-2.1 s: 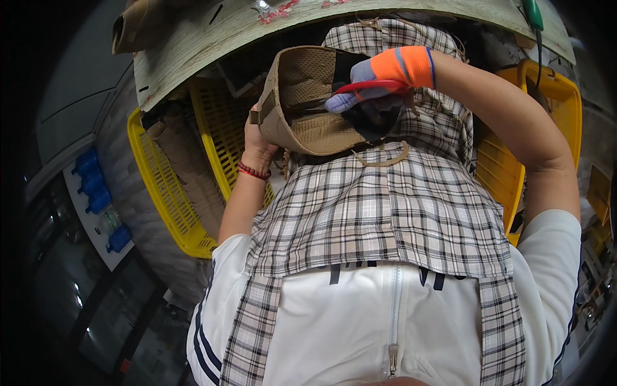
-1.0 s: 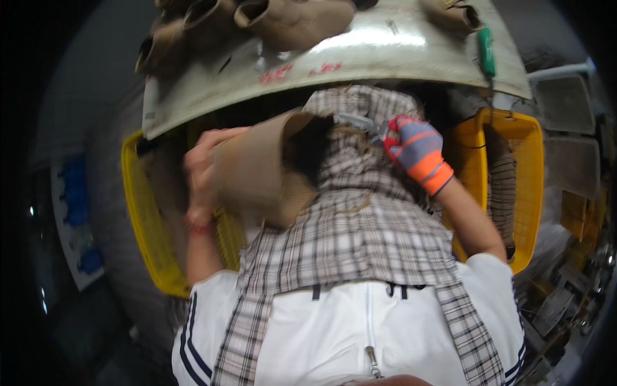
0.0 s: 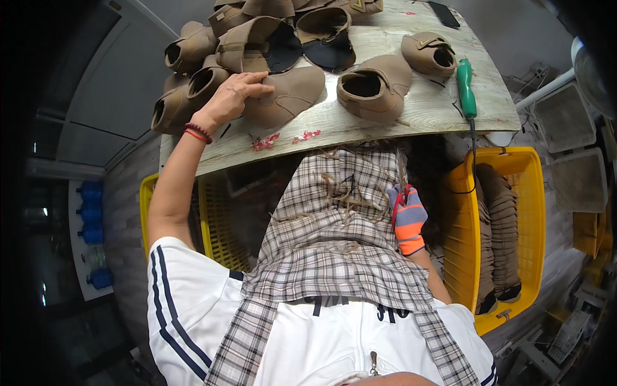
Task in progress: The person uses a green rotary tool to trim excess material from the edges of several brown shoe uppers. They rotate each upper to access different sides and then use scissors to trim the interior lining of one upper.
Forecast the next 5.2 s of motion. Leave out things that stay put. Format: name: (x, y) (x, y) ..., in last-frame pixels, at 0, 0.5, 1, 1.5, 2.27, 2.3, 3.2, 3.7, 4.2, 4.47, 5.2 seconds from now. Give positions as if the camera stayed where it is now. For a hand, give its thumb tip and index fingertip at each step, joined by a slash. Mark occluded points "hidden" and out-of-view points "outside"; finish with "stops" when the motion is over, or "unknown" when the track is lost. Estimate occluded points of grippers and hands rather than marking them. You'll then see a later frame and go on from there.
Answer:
red-handled scissors: (402, 188) (405, 176) (340, 187) (346, 180) (325, 178) (325, 176) (321, 181) (338, 215) (339, 229) (339, 224) (338, 223)
brown shoe upper: (283, 96) (250, 144) (288, 199) (293, 200) (297, 198) (297, 198) (298, 197) (293, 207) (295, 216) stops
left hand: (249, 88)/(269, 84) (208, 156)/(216, 138) (271, 197)/(273, 184) (265, 195)/(271, 184) (265, 189)/(274, 181) (266, 189)/(274, 181) (267, 188)/(273, 178) (260, 217)/(269, 214) (270, 225)/(272, 215) stops
right hand: (391, 191)/(402, 189) (388, 194)/(406, 176) (352, 195)/(351, 180) (354, 191)/(354, 179) (338, 186)/(337, 174) (337, 186)/(336, 173) (335, 186)/(332, 173) (349, 222)/(352, 208) (353, 237)/(355, 222) (354, 226)/(352, 214) (351, 224)/(348, 212)

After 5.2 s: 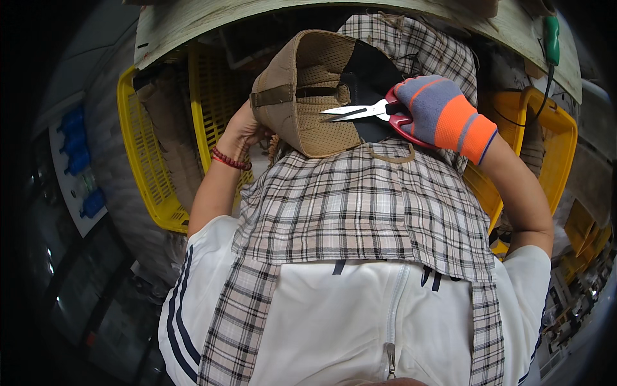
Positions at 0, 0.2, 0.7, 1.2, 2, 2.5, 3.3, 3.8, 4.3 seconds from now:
red-handled scissors: (380, 110) (384, 97) (382, 138) (345, 99) (340, 97) (380, 99) (360, 104) (345, 101) (373, 100)
left hand: (280, 107)/(283, 91) (281, 108)/(283, 93) (280, 113)/(282, 103) (270, 110)/(279, 105) (267, 106)/(278, 103) (278, 116)/(285, 103) (278, 114)/(285, 101) (274, 106)/(281, 99) (270, 69)/(284, 60)
right hand: (398, 116)/(395, 100) (400, 115)/(403, 100) (401, 140)/(405, 122) (363, 107)/(366, 89) (363, 106)/(364, 89) (386, 124)/(401, 92) (363, 141)/(391, 106) (351, 126)/(383, 111) (384, 88)/(399, 134)

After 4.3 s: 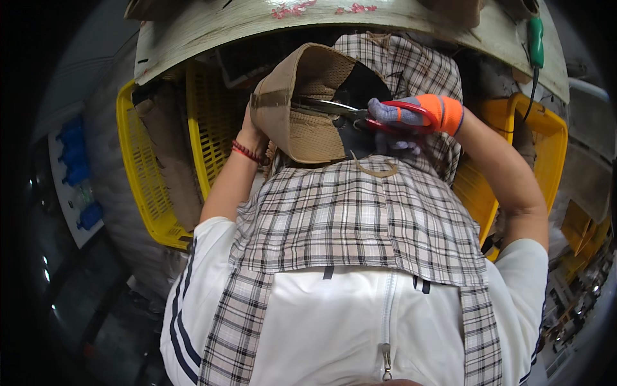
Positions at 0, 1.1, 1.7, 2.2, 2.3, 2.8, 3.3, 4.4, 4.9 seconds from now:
red-handled scissors: (361, 117) (348, 94) (342, 94) (343, 107) (345, 111) (412, 116) (417, 114) (455, 100) (350, 122)
brown shoe upper: (316, 104) (313, 95) (311, 96) (308, 95) (309, 96) (258, 8) hidden hidden hidden
brown shoe upper: (451, 11) (451, 11) (451, 11) (451, 11) (451, 11) (451, 11) outside outside outside
brown shoe upper: hidden hidden hidden hidden hidden hidden hidden outside (256, 141)
left hand: (264, 88)/(278, 79) (267, 77)/(283, 69) (266, 74)/(280, 67) (264, 74)/(279, 68) (266, 73)/(280, 70) outside outside outside (241, 108)/(257, 96)
right hand: (371, 105)/(386, 149) (350, 88)/(383, 131) (339, 86)/(374, 127) (339, 120)/(371, 135) (343, 126)/(372, 136) (417, 139)/(402, 138) (427, 133)/(403, 142) (452, 108)/(425, 114) (361, 134)/(365, 117)

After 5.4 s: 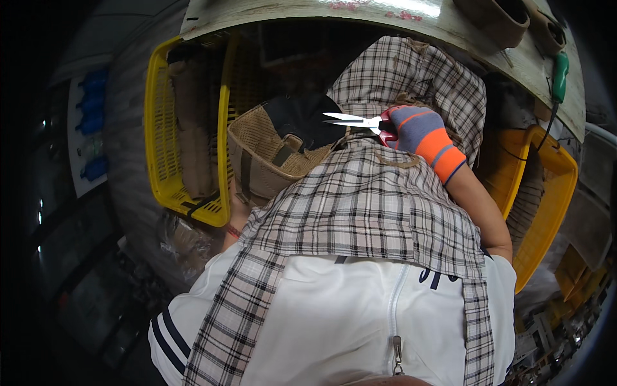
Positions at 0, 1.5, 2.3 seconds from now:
red-handled scissors: (374, 124) (404, 101) (391, 90)
brown shoe upper: (281, 147) (339, 98) (341, 99)
left hand: (230, 179)/(241, 169) (303, 81)/(317, 76) (303, 89)/(316, 78)
right hand: (383, 136)/(386, 121) (422, 119)/(423, 105) (402, 100)/(404, 84)

